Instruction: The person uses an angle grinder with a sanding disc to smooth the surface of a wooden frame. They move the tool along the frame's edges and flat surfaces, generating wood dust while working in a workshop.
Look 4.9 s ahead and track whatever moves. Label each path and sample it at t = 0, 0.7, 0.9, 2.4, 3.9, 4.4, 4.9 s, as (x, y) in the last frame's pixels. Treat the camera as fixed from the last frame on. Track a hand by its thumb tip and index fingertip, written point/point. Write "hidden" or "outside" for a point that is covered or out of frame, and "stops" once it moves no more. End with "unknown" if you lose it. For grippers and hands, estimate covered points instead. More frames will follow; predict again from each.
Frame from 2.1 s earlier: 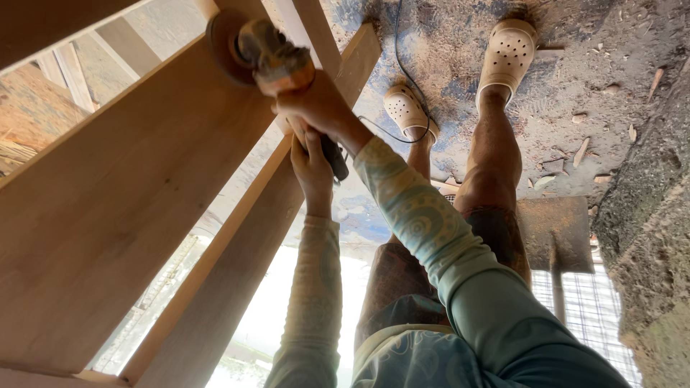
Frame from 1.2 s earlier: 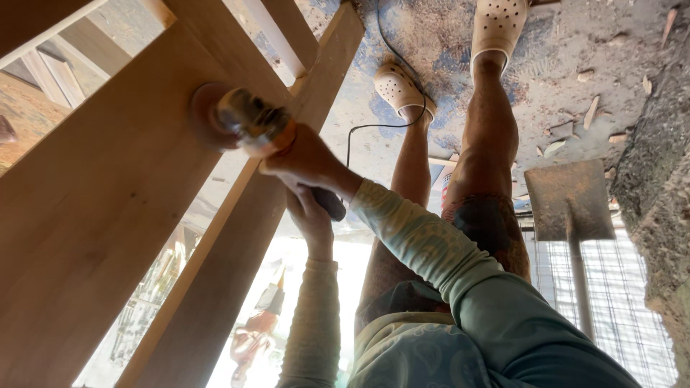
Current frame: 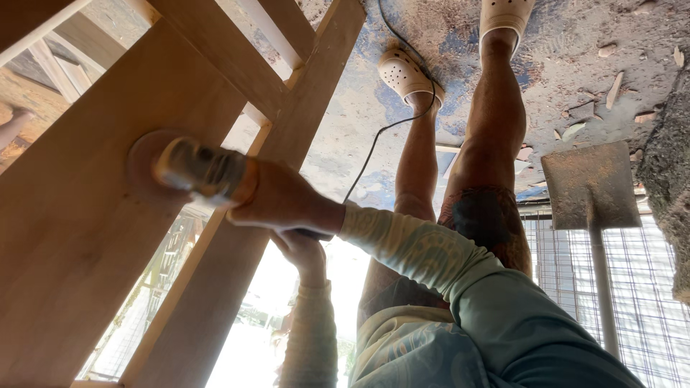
orange corded angle grinder with sanding disc: (224, 179) (253, 53) (221, 67) (186, 149) (246, 119) (95, 286) outside
left hand: (271, 225)/(258, 204) (286, 112)/(297, 109) (269, 125)/(276, 114) (254, 186)/(249, 167) (292, 190)/(298, 183) (183, 363)/(204, 314) (59, 185)/(101, 164)
right hand: (243, 215)/(238, 193) (247, 89)/(253, 87) (229, 111)/(239, 107) (198, 192)/(186, 153) (242, 158)/(242, 142) (73, 280)/(100, 258) outside

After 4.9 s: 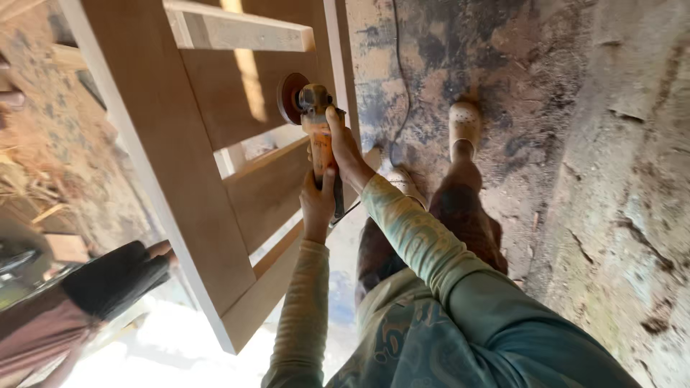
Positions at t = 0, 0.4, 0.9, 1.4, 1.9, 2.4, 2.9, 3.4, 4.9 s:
orange corded angle grinder with sanding disc: (317, 126) (308, 105) (283, 111) (276, 96) (350, 86) (458, 28) (448, 42) (453, 49) outside
left hand: (331, 165)/(323, 166) (321, 140)/(314, 145) (307, 151)/(298, 159) (304, 133)/(296, 140) (365, 147)/(357, 128) (457, 150)/(452, 141) (401, 191)/(403, 154) (254, 219)/(227, 167) (84, 31)/outside
right hand: (332, 110)/(312, 130) (323, 89)/(303, 110) (291, 94)/(276, 116) (287, 80)/(275, 100) (373, 63)/(348, 84) outside/(438, 32) outside/(428, 37) (449, 10)/(441, 25) outside

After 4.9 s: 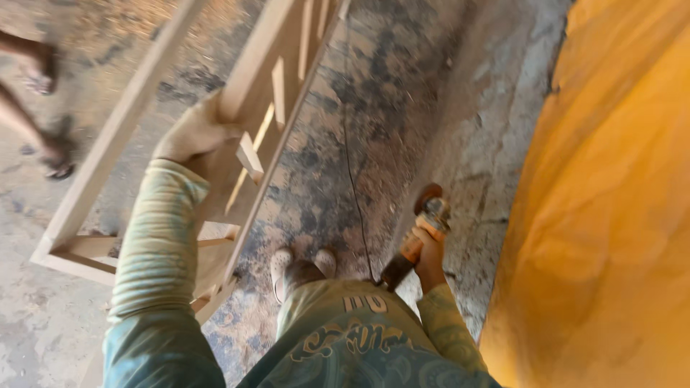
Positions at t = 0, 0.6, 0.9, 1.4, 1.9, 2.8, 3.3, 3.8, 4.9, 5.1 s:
orange corded angle grinder with sanding disc: (424, 232) (424, 251) (426, 249) (422, 246) (422, 246) (425, 245) (421, 241) (423, 245) (420, 234) (421, 235)
left hand: (243, 134)/(238, 94) (242, 132)/(229, 92) (238, 133)/(223, 90) (238, 134)/(227, 97) (238, 134)/(227, 96) (240, 133)/(229, 94) (240, 133)/(226, 88) (242, 134)/(228, 87) (239, 133)/(232, 95) (242, 135)/(231, 93)
right hand: (416, 229)/(420, 222) (415, 247)/(419, 240) (418, 247)/(421, 241) (416, 243)/(418, 238) (415, 242)/(417, 236) (416, 241)/(419, 236) (415, 239)/(416, 231) (414, 240)/(415, 232) (413, 232)/(415, 225) (413, 234)/(415, 229)

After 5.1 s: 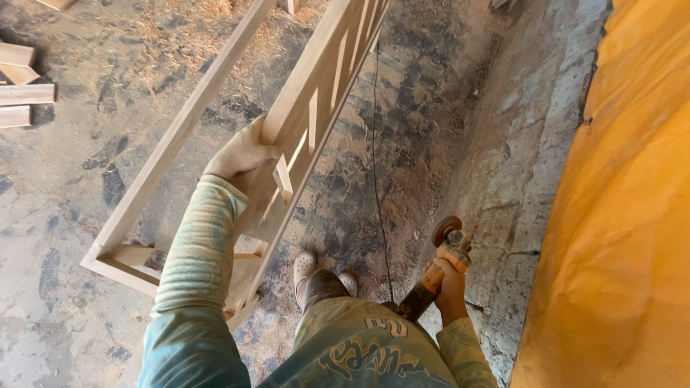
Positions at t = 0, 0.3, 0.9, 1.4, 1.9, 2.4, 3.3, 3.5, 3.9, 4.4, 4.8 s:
left hand: (279, 155)/(272, 118) (276, 154)/(272, 118) (281, 122)/(273, 104) (557, 246)/(555, 236) (329, 115)/(308, 73) (286, 127)/(273, 116) (290, 131)/(278, 126) stops

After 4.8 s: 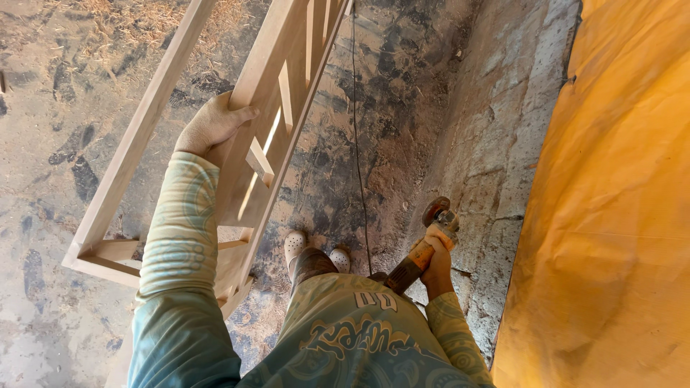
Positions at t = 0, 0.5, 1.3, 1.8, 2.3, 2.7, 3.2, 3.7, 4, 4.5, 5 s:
orange corded angle grinder with sanding disc: (432, 239) (432, 238) (432, 239) (442, 249) (474, 263) (490, 275) (480, 268) (436, 232) (391, 215) (351, 217) (313, 233)
left hand: (255, 115)/(242, 108) (254, 116)/(241, 108) (253, 113)/(241, 105) (293, 138)/(291, 124) (394, 206)/(386, 214) (419, 228)/(424, 229) (418, 249)/(422, 247) (393, 295)/(402, 279) (373, 290)/(373, 267) (345, 299)/(337, 278) (317, 285)/(307, 273)
right hand: (428, 237)/(426, 235) (428, 236)/(425, 233) (429, 237)/(427, 233) (436, 250)/(439, 246) (463, 267)/(467, 256) (476, 277)/(482, 264) (468, 273)/(471, 259) (429, 241)/(430, 230) (385, 224)/(383, 219) (346, 225)/(342, 223) (310, 244)/(305, 236)

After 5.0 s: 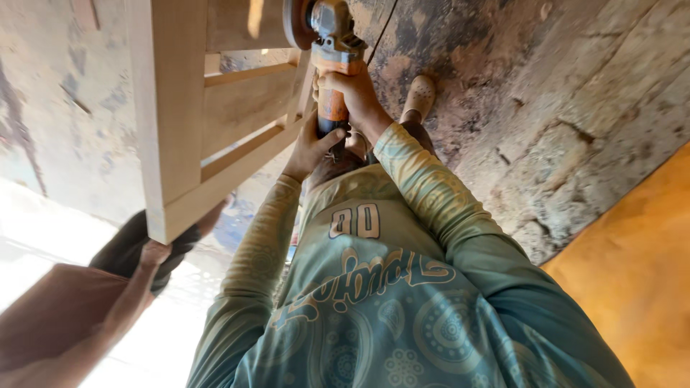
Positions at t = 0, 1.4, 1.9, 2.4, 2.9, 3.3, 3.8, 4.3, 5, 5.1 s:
orange corded angle grinder with sanding disc: (336, 63) (280, 54) (295, 33) (273, 20) (261, 12) (296, 31) (315, 29) (271, 47) (306, 35) (306, 38)
left hand: (340, 134)/(336, 115) (278, 104)/(279, 106) (288, 79)/(287, 84) (271, 74)/(272, 76) (265, 75)/(268, 69) (294, 76)/(293, 73) (311, 70)/(308, 70) (273, 100)/(270, 93) (301, 78)/(298, 78) (303, 80)/(298, 82)
right hand: (323, 82)/(318, 68) (267, 70)/(265, 59) (283, 42)/(280, 41) (255, 34)/(254, 25) (247, 37)/(249, 18) (286, 47)/(283, 35) (305, 43)/(302, 35) (262, 67)/(264, 47) (296, 47)/(293, 38) (298, 50)/(295, 42)

